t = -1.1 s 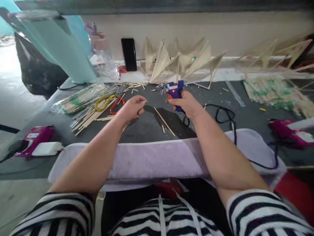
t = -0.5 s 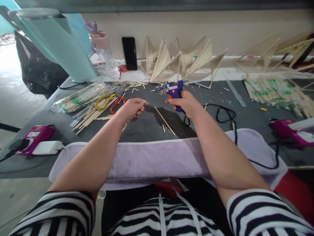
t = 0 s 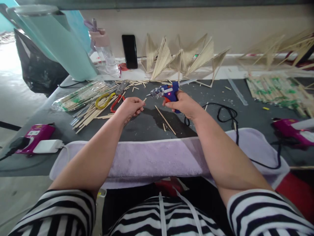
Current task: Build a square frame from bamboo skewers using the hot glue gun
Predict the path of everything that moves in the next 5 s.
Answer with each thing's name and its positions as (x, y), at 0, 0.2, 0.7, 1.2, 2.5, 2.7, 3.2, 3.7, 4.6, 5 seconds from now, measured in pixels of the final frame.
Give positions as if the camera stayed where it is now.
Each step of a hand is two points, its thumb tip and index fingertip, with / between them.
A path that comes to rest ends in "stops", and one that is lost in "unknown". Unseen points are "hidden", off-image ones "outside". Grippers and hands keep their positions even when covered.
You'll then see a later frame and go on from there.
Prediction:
blue hot glue gun: (169, 92) (168, 92) (168, 93) (168, 93) (176, 94) (181, 97) (184, 101) stops
bamboo skewer piece: (144, 101) (144, 101) (144, 101) (144, 101) (145, 101) (146, 101) (149, 106) (150, 107) (148, 105) (148, 105)
left hand: (144, 102)/(145, 106) (144, 103)/(144, 106) (146, 104)/(144, 106) (146, 104)/(144, 106) (146, 104)/(146, 106) (146, 105)/(145, 107) (150, 109)/(147, 111) stops
right hand: (164, 105)/(165, 99) (162, 104)/(164, 98) (161, 101)/(165, 99) (161, 101)/(165, 99) (167, 98)/(172, 100) (175, 95)/(180, 102) (157, 115)/(162, 115) (166, 113)/(165, 114) (157, 113)/(154, 111) (157, 113)/(154, 112)

